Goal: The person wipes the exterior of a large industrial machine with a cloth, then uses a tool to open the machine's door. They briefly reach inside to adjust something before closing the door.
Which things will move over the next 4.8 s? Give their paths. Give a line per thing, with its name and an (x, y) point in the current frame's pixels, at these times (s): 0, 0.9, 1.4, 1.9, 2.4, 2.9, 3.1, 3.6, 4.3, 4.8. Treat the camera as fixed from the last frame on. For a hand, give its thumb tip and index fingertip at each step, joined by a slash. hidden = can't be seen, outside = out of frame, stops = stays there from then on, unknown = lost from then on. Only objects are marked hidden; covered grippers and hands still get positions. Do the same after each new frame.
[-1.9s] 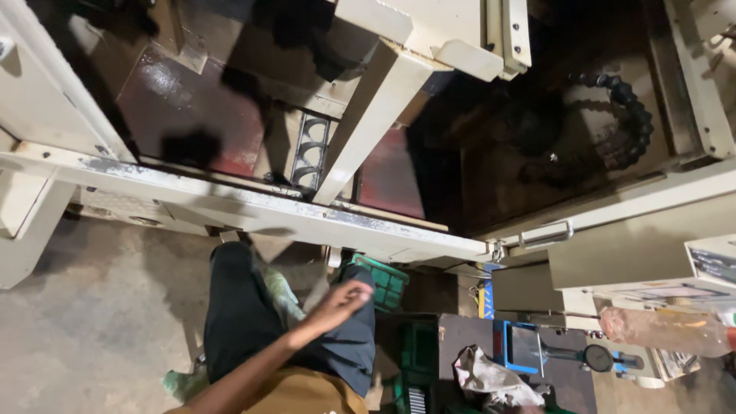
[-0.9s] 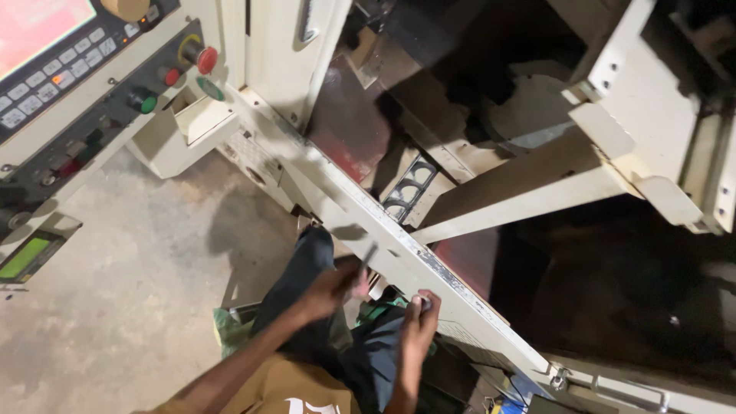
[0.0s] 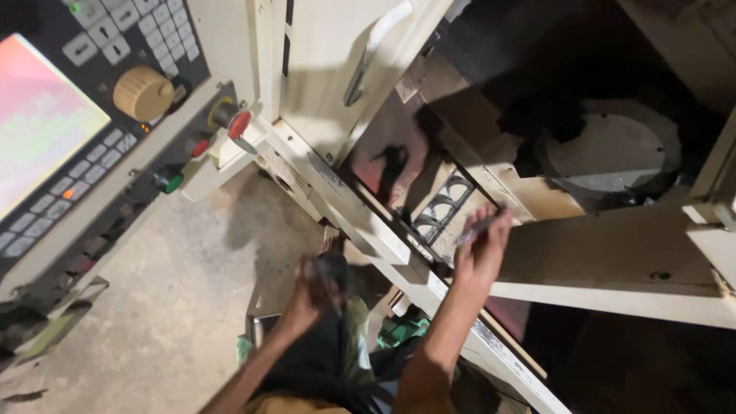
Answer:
steel rod: (480, 227) (457, 53) (446, 40) (446, 40) (448, 38) hidden hidden hidden hidden hidden
steel rod: (328, 285) (287, 324) (289, 321) (292, 315) (288, 311) (344, 319) (405, 360) (594, 336) (667, 304) (675, 309)
left hand: (340, 294)/(308, 253) (301, 333)/(268, 296) (302, 333)/(272, 297) (303, 324)/(272, 285) (301, 320)/(268, 285) (353, 339)/(337, 289) (410, 388)/(408, 323) (610, 350)/(582, 300) (704, 314)/(650, 270) (714, 317)/(657, 272)
right hand: (495, 217)/(500, 205) (488, 59)/(493, 72) (448, 22)/(472, 33) (460, 27)/(474, 37) (426, 26)/(471, 37) (442, 345)/(445, 331) outside outside outside outside

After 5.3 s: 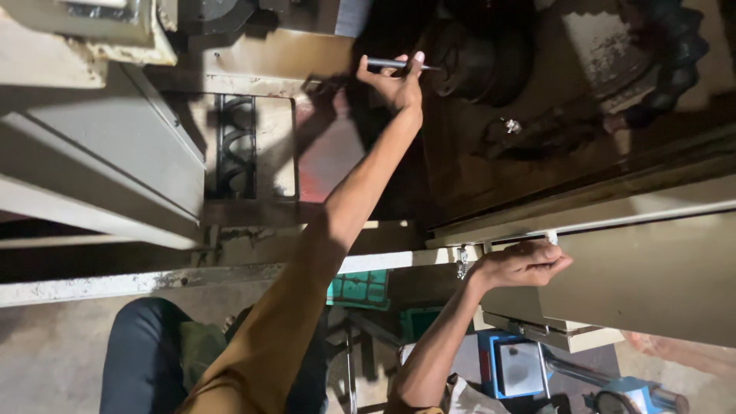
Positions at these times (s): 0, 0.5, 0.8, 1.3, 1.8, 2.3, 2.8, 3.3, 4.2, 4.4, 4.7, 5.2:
steel rod: (399, 64) (404, 64) (417, 54) (429, 57) (426, 55) hidden hidden hidden hidden hidden hidden hidden
sliding machine door with chrome handle: (604, 213) (599, 213) (602, 213) (610, 211) (643, 203) (590, 174) (457, 170) (453, 163) (444, 144) (444, 170) (433, 166) (382, 165)
left hand: (424, 39)/(357, 36) (422, 37)/(360, 43) (435, 43)/(394, 22) (449, 61)/(410, 25) (450, 56)/(413, 14) (408, 118)/(405, 87) outside outside unknown
right hand: (559, 253)/(536, 252) (558, 254)/(534, 251) (557, 254)/(533, 252) (557, 250)/(531, 251) (546, 244)/(521, 243) (435, 236)/(421, 237) (417, 186)/(425, 173) unknown

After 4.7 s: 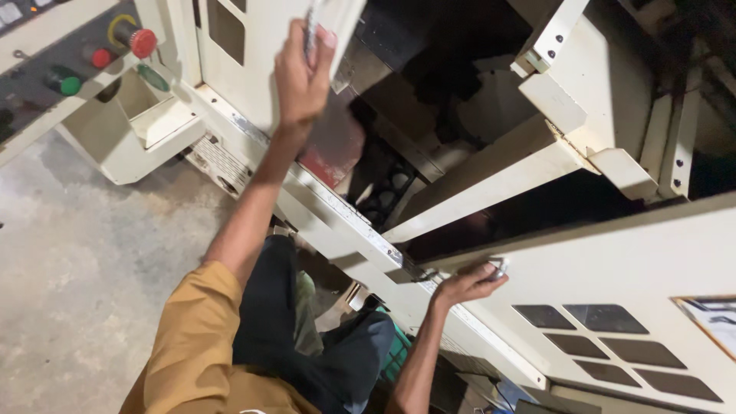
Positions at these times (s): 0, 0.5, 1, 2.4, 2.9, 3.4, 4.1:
sliding machine door with white handle: (270, 58) (356, 89) (401, 101) (372, 112) (386, 119) (410, 192) (425, 172)
sliding machine door with chrome handle: (609, 305) (589, 278) (648, 276) (652, 276) (656, 298) (587, 297) (660, 347)
left hand: (327, 33)/(322, 42) (449, 173)/(446, 165) (502, 232)/(496, 216) (483, 248)/(489, 215) (480, 257)/(480, 220) (442, 249)/(432, 207) (454, 247)/(446, 208)
right hand: (493, 265)/(487, 262) (460, 245)/(458, 241) (439, 240)/(440, 231) (415, 246)/(423, 237) (428, 245)/(437, 238) (419, 240)/(433, 244) (435, 380)/(445, 377)

